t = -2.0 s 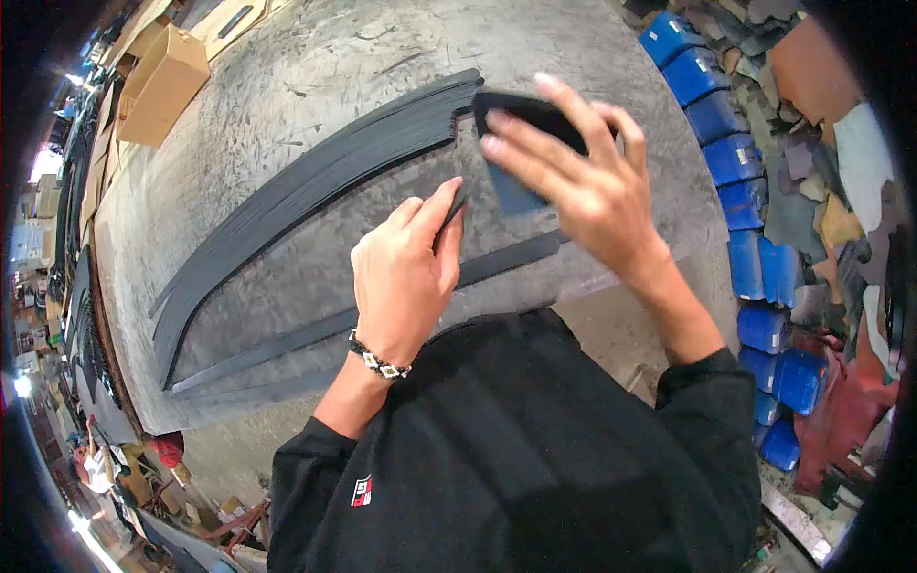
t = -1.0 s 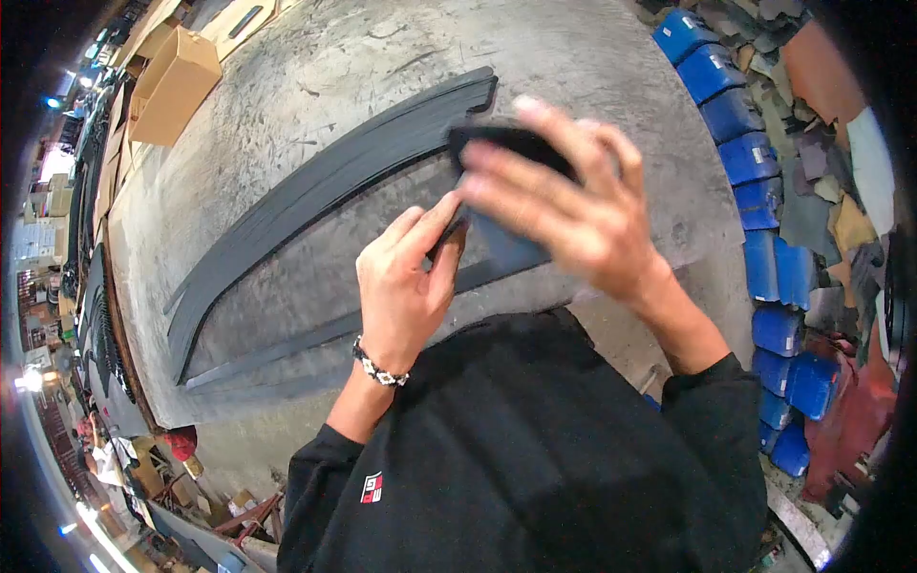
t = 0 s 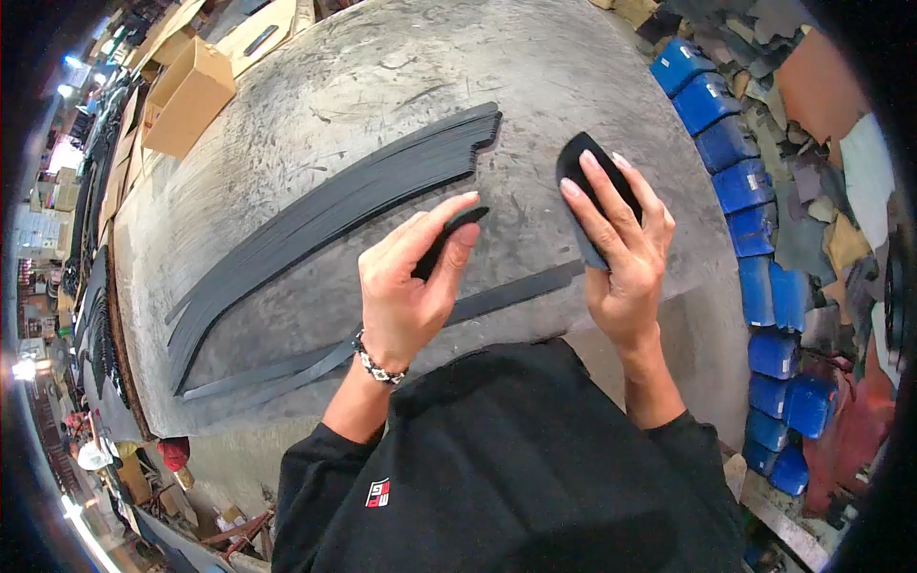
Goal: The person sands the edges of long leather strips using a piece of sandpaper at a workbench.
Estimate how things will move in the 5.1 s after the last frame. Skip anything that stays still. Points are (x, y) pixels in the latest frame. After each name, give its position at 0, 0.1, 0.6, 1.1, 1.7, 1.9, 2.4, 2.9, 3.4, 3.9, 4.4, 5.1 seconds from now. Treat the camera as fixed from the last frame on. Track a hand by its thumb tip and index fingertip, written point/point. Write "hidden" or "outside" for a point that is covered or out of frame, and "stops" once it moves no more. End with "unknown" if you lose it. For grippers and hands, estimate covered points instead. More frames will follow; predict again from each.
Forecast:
dark sandpaper sheet with reddish face: (595, 198) (588, 201) (512, 240) (577, 157) (545, 215) (537, 255) (518, 261) (521, 229) (482, 325) (527, 200) (560, 193) (578, 188)
long black leather strip: (341, 354) (343, 354) (355, 356) (364, 347) (358, 349) (357, 344) (345, 360) (338, 361) (334, 364) (334, 365) (352, 363) (339, 361)
left hand: (472, 232)/(471, 199) (476, 228)/(473, 197) (458, 231)/(468, 191) (475, 237)/(482, 199) (457, 262)/(473, 217) (449, 266)/(464, 221) (439, 286)/(448, 261) (431, 297)/(441, 267) (425, 293)/(424, 277) (436, 282)/(434, 260) (436, 267)/(447, 230) (439, 264)/(433, 238)
right hand: (598, 235)/(562, 184) (593, 234)/(550, 189) (517, 262)/(483, 226) (566, 198)/(534, 165) (549, 234)/(514, 207) (551, 250)/(509, 228) (533, 275)/(493, 250) (532, 261)/(492, 235) (512, 312)/(457, 303) (546, 228)/(496, 203) (550, 232)/(515, 200) (601, 226)/(554, 183)

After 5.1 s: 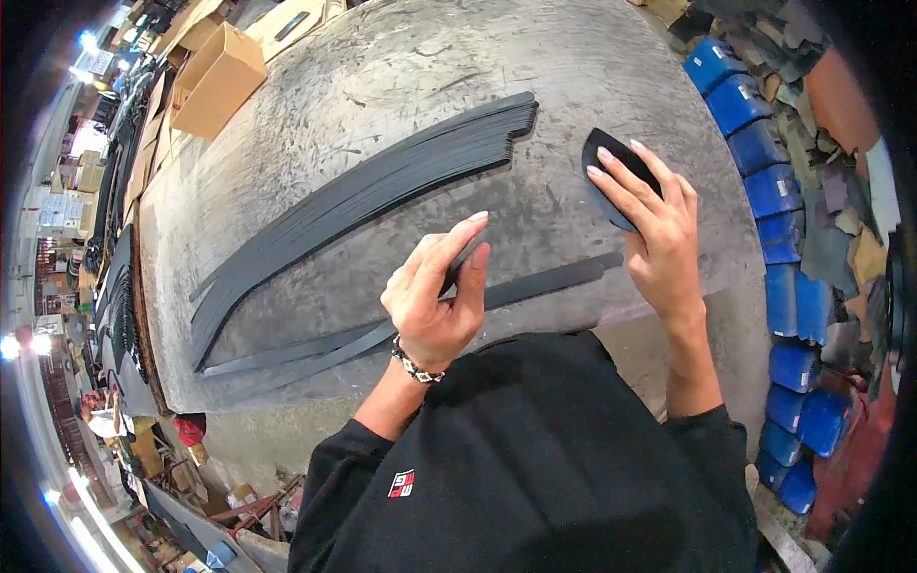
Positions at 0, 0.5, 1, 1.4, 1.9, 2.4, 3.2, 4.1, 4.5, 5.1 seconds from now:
dark sandpaper sheet with reddish face: (619, 178) (622, 203) (594, 194) (589, 151) (628, 219) stops
long black leather strip: (372, 338) (353, 338) (350, 342) (349, 352) (315, 363) (282, 380) (340, 322) (349, 397) (301, 401) (328, 334)
left hand: (480, 244)/(476, 218) (461, 270)/(447, 201) (459, 276)/(459, 204) (449, 260)/(478, 204) (554, 296)/(545, 249) (472, 318)/(448, 310) (385, 327)/(365, 321) (339, 427)/(337, 410) (247, 414)/(252, 404) (320, 321)/(293, 320)
right hand: (639, 218)/(595, 171) (633, 243)/(599, 196) (611, 224)/(562, 189) (606, 191)/(562, 148) (569, 242)/(578, 208) (487, 275)/(483, 269) (404, 259)/(392, 250) (534, 257)/(552, 257) (592, 254)/(606, 262) (514, 257)/(522, 253)

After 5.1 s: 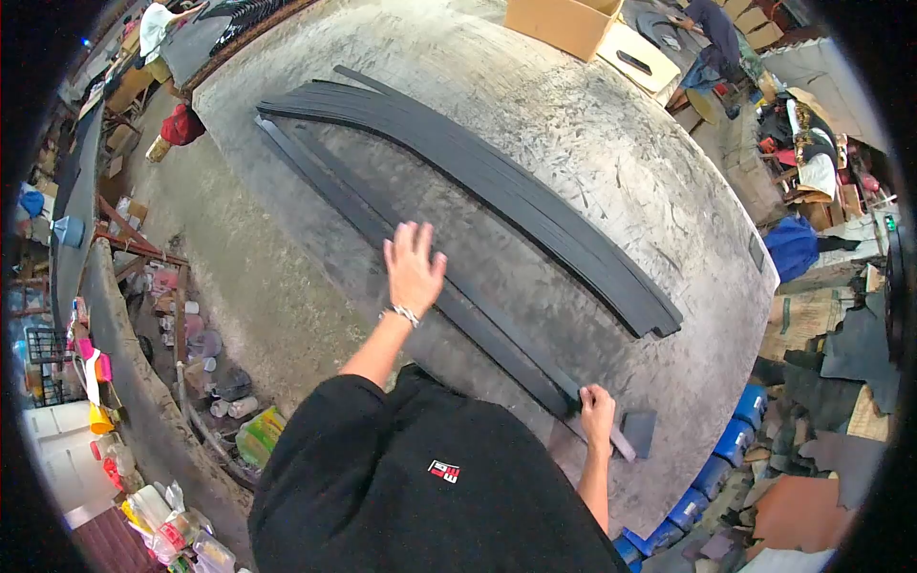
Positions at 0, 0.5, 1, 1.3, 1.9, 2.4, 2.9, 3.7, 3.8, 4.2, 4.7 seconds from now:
dark sandpaper sheet with reddish face: (636, 434) (636, 434) (636, 434) (636, 434) (638, 429) (640, 428) (698, 485) (694, 458) (700, 446) (725, 435) (688, 454)
long black leather strip: (456, 285) (520, 321) stops
long black leather strip: hidden hidden (527, 245) (564, 279) (644, 401) (651, 412) (639, 412) (612, 414) stops
left hand: (437, 254)/(422, 224) (477, 311)/(477, 277) (475, 313)/(475, 278) (585, 374)/(612, 345) (639, 436)/(679, 450) (657, 448)/(680, 442) (661, 430)/(696, 423) (669, 423)/(701, 418) (672, 422)/(700, 418) (663, 420)/(695, 415) (659, 420)/(686, 413)
right hand: (582, 389)/(585, 391) (618, 325)/(621, 332) (624, 334)/(619, 334) (621, 380)/(617, 376) (617, 443)/(650, 436) (632, 437)/(660, 429) (705, 497)/(709, 472) (696, 458)/(709, 433) (697, 450)/(710, 426) (706, 442)/(718, 418) (689, 458)/(701, 436)

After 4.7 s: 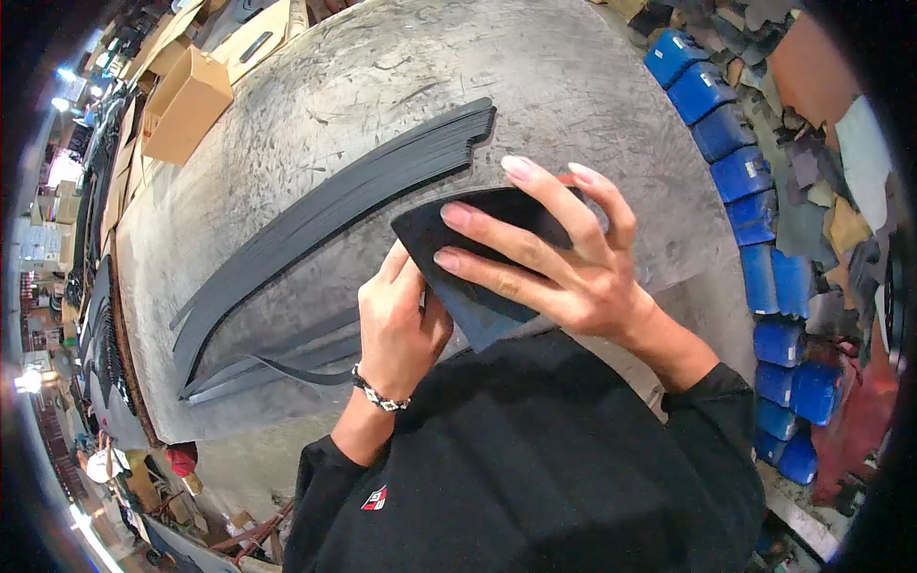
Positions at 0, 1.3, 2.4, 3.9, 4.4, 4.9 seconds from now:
dark sandpaper sheet with reddish face: (480, 261) (474, 274) (515, 221) (579, 230) (612, 188) (584, 191)
long black leather strip: (312, 377) (318, 362) (316, 392) (298, 347) (320, 339) (346, 340)
left hand: (436, 265)/(440, 223) (427, 267)/(434, 230) (447, 257)/(457, 212) (361, 200)/(378, 179) (420, 208)/(461, 194) (502, 235)/(503, 167)
right hand: (511, 249)/(465, 227) (505, 258)/(459, 232) (530, 222)/(491, 198) (594, 216)/(569, 201) (602, 205)/(603, 160) (591, 221)/(552, 186)

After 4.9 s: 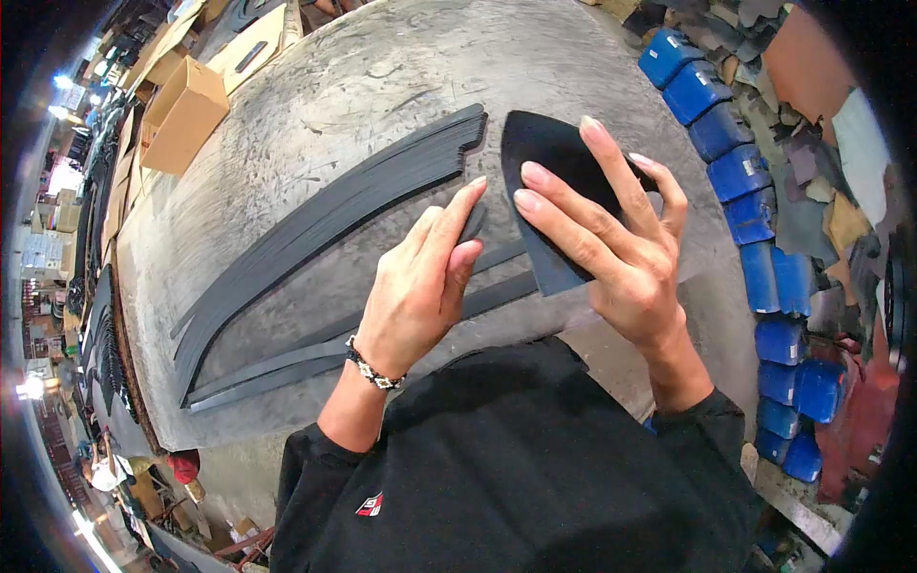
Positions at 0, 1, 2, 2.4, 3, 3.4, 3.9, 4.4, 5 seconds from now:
dark sandpaper sheet with reddish face: (562, 198) (569, 166) (566, 170) (532, 239) (543, 182) (514, 215) (470, 283) (611, 217) hidden
left hand: (482, 244)/(479, 176) (481, 260)/(492, 213) (473, 267)/(488, 215) (464, 274)/(481, 220) (451, 280)/(467, 231) (434, 292)/(447, 252) (429, 297)/(430, 263) (395, 308)/(405, 244) (390, 325)/(382, 279)
right hand: (569, 228)/(528, 194) (567, 211)/(530, 185) (570, 209)/(532, 186) (551, 249)/(508, 223) (546, 226)/(506, 195) (529, 247)/(489, 220) (503, 284)/(455, 267) (608, 225)/(610, 201) unknown

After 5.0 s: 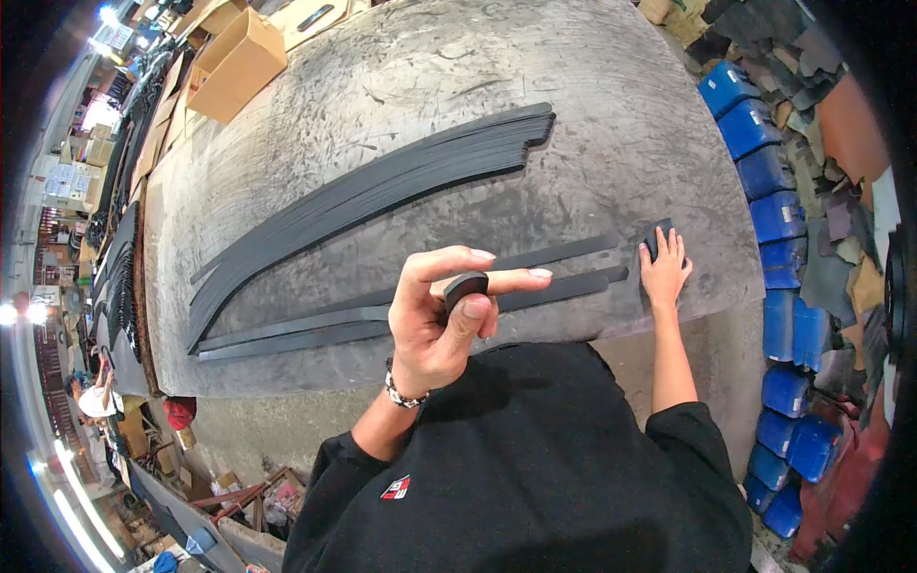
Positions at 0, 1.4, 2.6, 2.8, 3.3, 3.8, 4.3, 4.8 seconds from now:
dark sandpaper sheet with reddish face: hidden (661, 251) (661, 251) (661, 251) (661, 251) (661, 251) (660, 219) (605, 201)
long black leather strip: hidden hidden hidden (330, 234) (323, 264) (376, 273) (353, 283) (361, 296)
left hand: (482, 305)/(474, 257) (447, 297)/(428, 297) (378, 299)/(353, 288) (378, 302)/(354, 291) (422, 285)/(395, 255) (524, 270)/(528, 254) (515, 257)/(532, 224) (510, 256)/(526, 222)

